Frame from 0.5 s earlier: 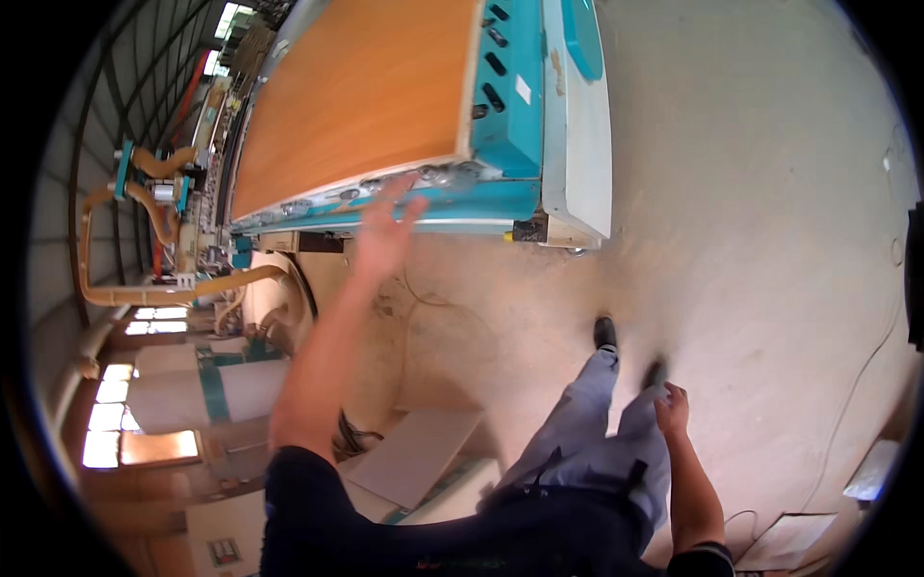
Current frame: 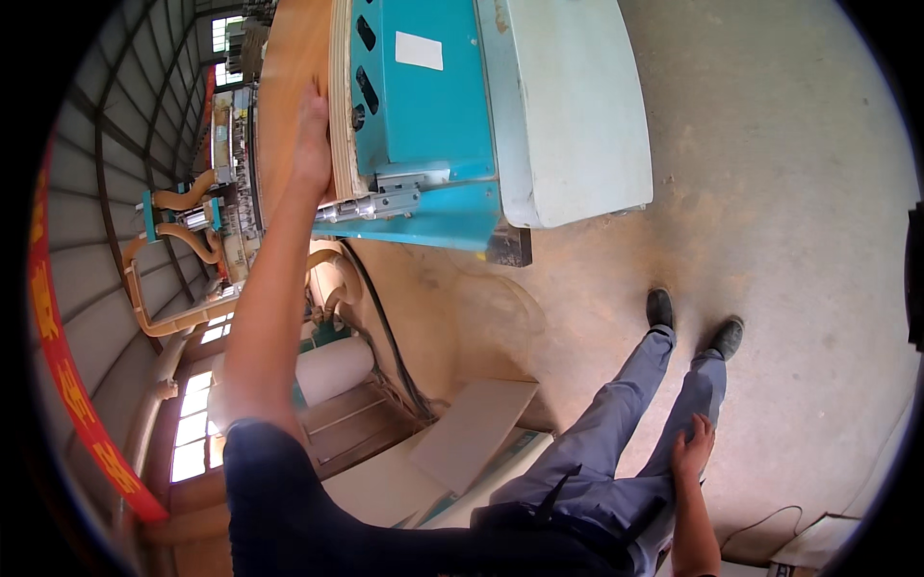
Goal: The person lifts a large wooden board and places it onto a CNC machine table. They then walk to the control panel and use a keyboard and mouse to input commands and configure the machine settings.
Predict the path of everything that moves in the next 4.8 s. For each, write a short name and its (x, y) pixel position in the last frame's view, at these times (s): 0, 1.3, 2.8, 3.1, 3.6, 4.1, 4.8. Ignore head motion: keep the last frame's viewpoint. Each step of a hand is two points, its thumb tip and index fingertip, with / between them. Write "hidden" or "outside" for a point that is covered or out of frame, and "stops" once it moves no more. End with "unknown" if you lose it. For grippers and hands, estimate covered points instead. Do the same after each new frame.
left hand: (317, 94)/(324, 81) (843, 424)/(848, 396) unknown
right hand: (684, 436)/(695, 419) (710, 553)/(721, 542) unknown

